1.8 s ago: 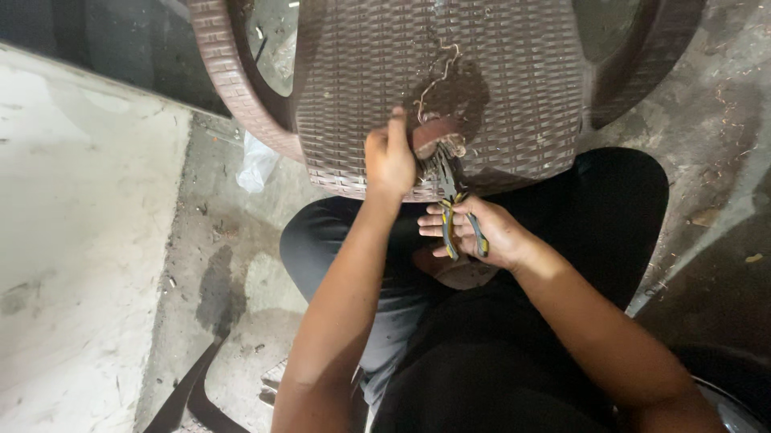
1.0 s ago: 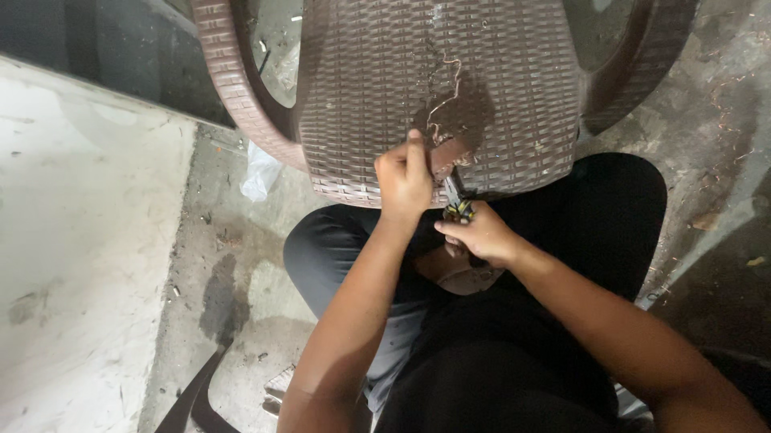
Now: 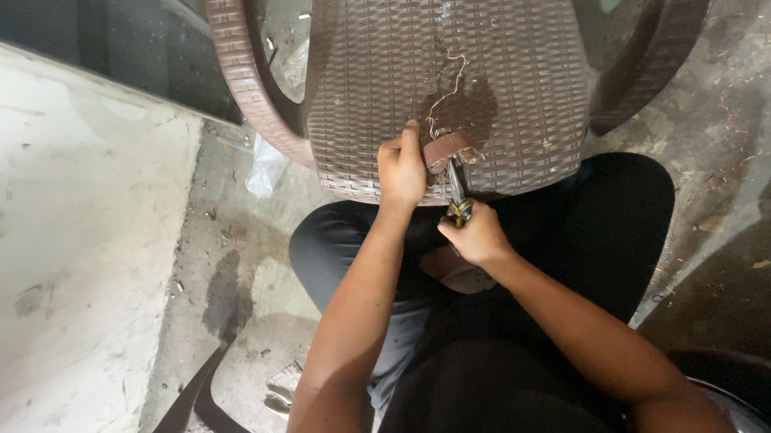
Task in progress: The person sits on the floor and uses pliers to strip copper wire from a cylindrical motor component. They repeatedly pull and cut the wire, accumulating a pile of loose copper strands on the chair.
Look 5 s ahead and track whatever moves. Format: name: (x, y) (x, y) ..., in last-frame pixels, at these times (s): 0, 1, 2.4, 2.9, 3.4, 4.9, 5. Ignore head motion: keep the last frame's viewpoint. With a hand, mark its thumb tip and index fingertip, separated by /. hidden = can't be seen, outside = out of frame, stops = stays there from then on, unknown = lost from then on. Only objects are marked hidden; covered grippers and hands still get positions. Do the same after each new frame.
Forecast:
left hand: (411, 122)/(417, 162) (406, 133)/(413, 168) (397, 136)/(410, 170) (397, 141)/(411, 175) (383, 138)/(404, 170) stops
right hand: (442, 223)/(454, 218) (452, 231)/(464, 218) (459, 220)/(433, 224) (456, 224)/(452, 226) (440, 230)/(453, 223) (455, 238)/(433, 233) (462, 234)/(451, 235)

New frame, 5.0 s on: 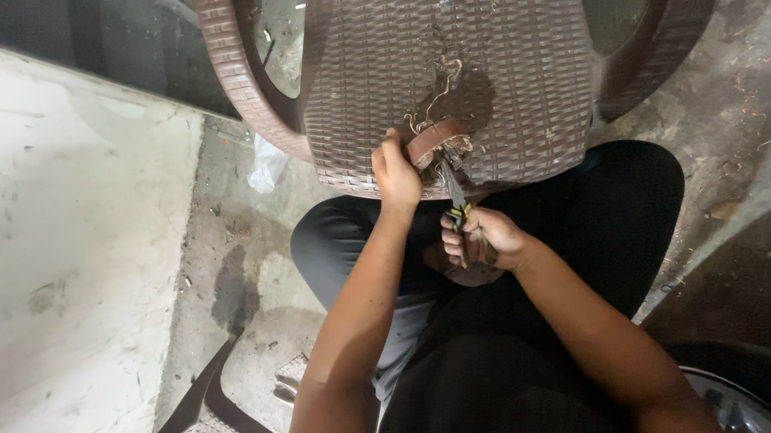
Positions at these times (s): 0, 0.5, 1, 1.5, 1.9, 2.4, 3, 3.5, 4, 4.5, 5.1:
reddish-brown motor stator with copper windings: (438, 146) (439, 150) (439, 159) (437, 160) (439, 157) (442, 157) (441, 158) (445, 162) (453, 160) (452, 151) (448, 132)
needle-nose pliers with yellow and black handles: (459, 208) (452, 212) (530, 196) (475, 125) (465, 77) outside (460, 44) (488, 83) (530, 93) stops
left hand: (389, 130)/(407, 156) (398, 138)/(405, 165) (400, 142)/(408, 165) (399, 141)/(411, 162) (405, 138)/(414, 158) (412, 140)/(419, 161) (409, 138)/(418, 157) (409, 141)/(424, 153) (421, 138)/(425, 160) (417, 121)/(442, 131) (376, 112)/(406, 155)
right hand: (465, 226)/(454, 227) (452, 230)/(443, 228) (544, 233)/(534, 208) (486, 152)/(501, 123) (478, 102)/(496, 87) (466, 11)/(485, 5) (465, 60)/(479, 31) (493, 107)/(496, 63) (528, 108)/(518, 86) (522, 115)/(515, 90) (523, 113)/(521, 90)

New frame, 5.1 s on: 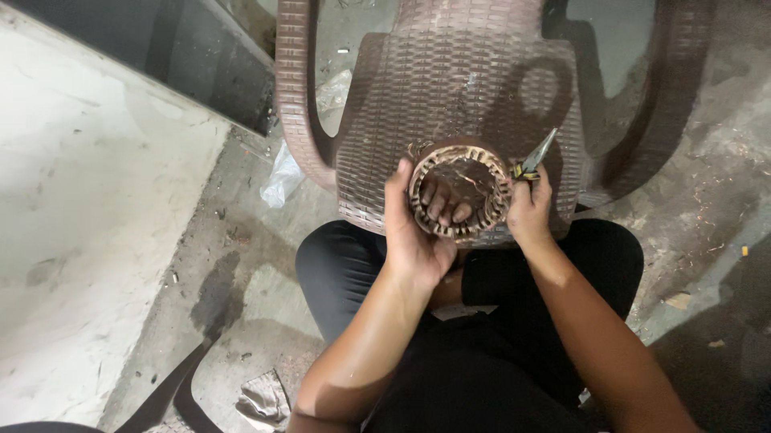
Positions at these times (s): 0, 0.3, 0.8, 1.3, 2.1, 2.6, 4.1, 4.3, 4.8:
reddish-brown motor stator with copper windings: (459, 190) (476, 209) (487, 227) (499, 228) (495, 210) (494, 208) (489, 223) (453, 229) (442, 224)
needle-nose pliers with yellow and black handles: (528, 168) (532, 160) (533, 156) (534, 155) (543, 144) (541, 147) (527, 163) (522, 163) (486, 209)
left hand: (401, 162)/(419, 203) (400, 182)/(430, 219) (395, 226)/(449, 196) (406, 207)/(442, 246) (477, 277)/(472, 211) (487, 293)/(482, 214) (446, 245)/(464, 219) (396, 200)/(426, 196) (426, 184)/(436, 196)
right hand: (520, 180)/(520, 160) (522, 169)/(517, 155) (527, 174)/(521, 152) (527, 194)/(516, 172) (522, 172)/(500, 165) (533, 162)/(505, 158) (542, 153)/(514, 142) (513, 167)/(513, 151) (471, 228)/(471, 207)

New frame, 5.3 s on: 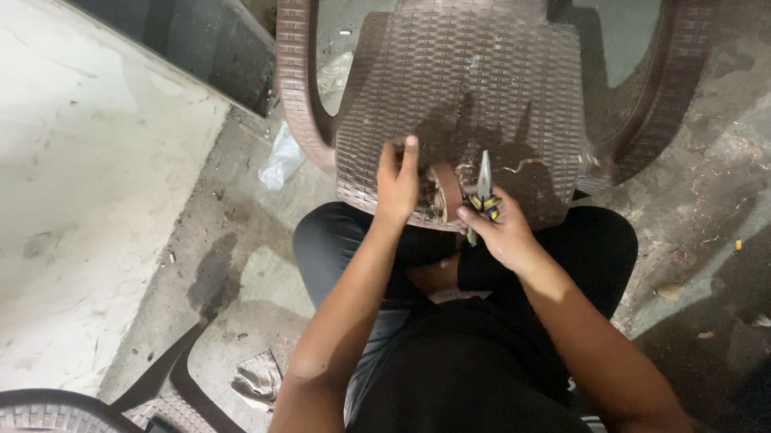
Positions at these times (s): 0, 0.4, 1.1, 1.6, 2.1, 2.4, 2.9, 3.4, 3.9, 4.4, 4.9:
reddish-brown motor stator with copper windings: (442, 194) (454, 171) (447, 166) (452, 167) (455, 172) (452, 169) (452, 172) (451, 175) (443, 167) (444, 174) (449, 181)
needle-nose pliers with yellow and black handles: (483, 200) (472, 195) (490, 260) (458, 217) (454, 215) (458, 211) (459, 213) (456, 217) (453, 226) (448, 230) (455, 228)
left hand: (413, 141)/(414, 142) (440, 163)/(446, 169) (432, 140)/(432, 157) (435, 148)/(429, 166) (443, 156)/(431, 170) (454, 175)/(440, 162) (446, 171)/(448, 151) (456, 163)/(441, 160) (441, 136)/(429, 157) (434, 152)/(423, 162) (452, 187)/(439, 171)
right hand: (462, 213)/(465, 196) (450, 201)/(458, 176) (496, 266)/(482, 256) (464, 212)/(439, 221) (461, 213)/(439, 221) (459, 210)/(445, 222) (455, 217)/(449, 227) (443, 228)/(443, 233) (438, 240)/(444, 246) (444, 239)/(432, 237) (455, 237)/(442, 236)

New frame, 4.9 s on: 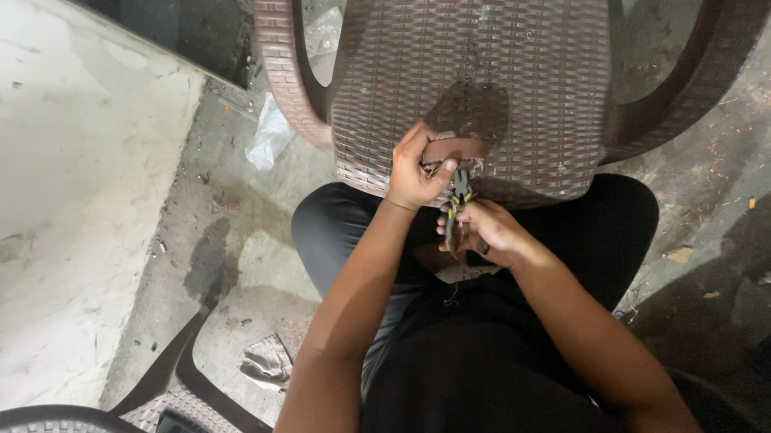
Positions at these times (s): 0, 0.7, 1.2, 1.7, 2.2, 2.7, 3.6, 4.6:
reddish-brown motor stator with copper windings: (454, 153) (451, 148) (444, 144) (441, 146) (448, 160) (443, 147) (441, 140) (442, 147)
needle-nose pliers with yellow and black handles: (459, 201) (464, 196) (462, 198) (462, 200) (470, 200) (463, 194) (461, 194) (475, 199)
left hand: (458, 159)/(442, 142) (439, 133)/(432, 137) (423, 120)/(420, 134) (426, 140)/(424, 135) (440, 153)/(434, 147) (419, 135)/(420, 143) (410, 117)/(420, 125) (424, 136)/(423, 137)
right hand: (460, 210)/(445, 209) (461, 205)/(454, 214) (458, 209)/(458, 210) (464, 207)/(446, 207) (477, 202)/(463, 211) (462, 203)/(459, 213) (459, 206)/(466, 193) (481, 209)/(483, 213)

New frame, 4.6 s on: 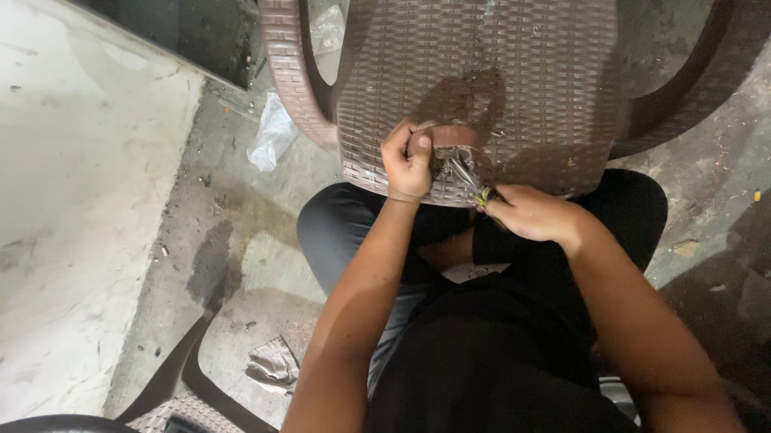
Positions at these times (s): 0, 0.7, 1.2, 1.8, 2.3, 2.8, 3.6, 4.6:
needle-nose pliers with yellow and black handles: (479, 196) (503, 211) (528, 211) (470, 208) (467, 199) stops
left hand: (428, 133)/(427, 134) (416, 127)/(420, 131) (426, 129)/(424, 131) (431, 131)/(425, 134) (435, 132)/(430, 131) (428, 122)/(425, 132) (419, 108)/(430, 122) (428, 121)/(423, 129)
right hand: (486, 206)/(488, 210) (493, 221)/(500, 189) (521, 229)/(510, 196) (473, 214)/(458, 216) (471, 201)/(455, 215) (452, 213)/(459, 221) (455, 220)/(468, 207) (458, 219)/(472, 209)

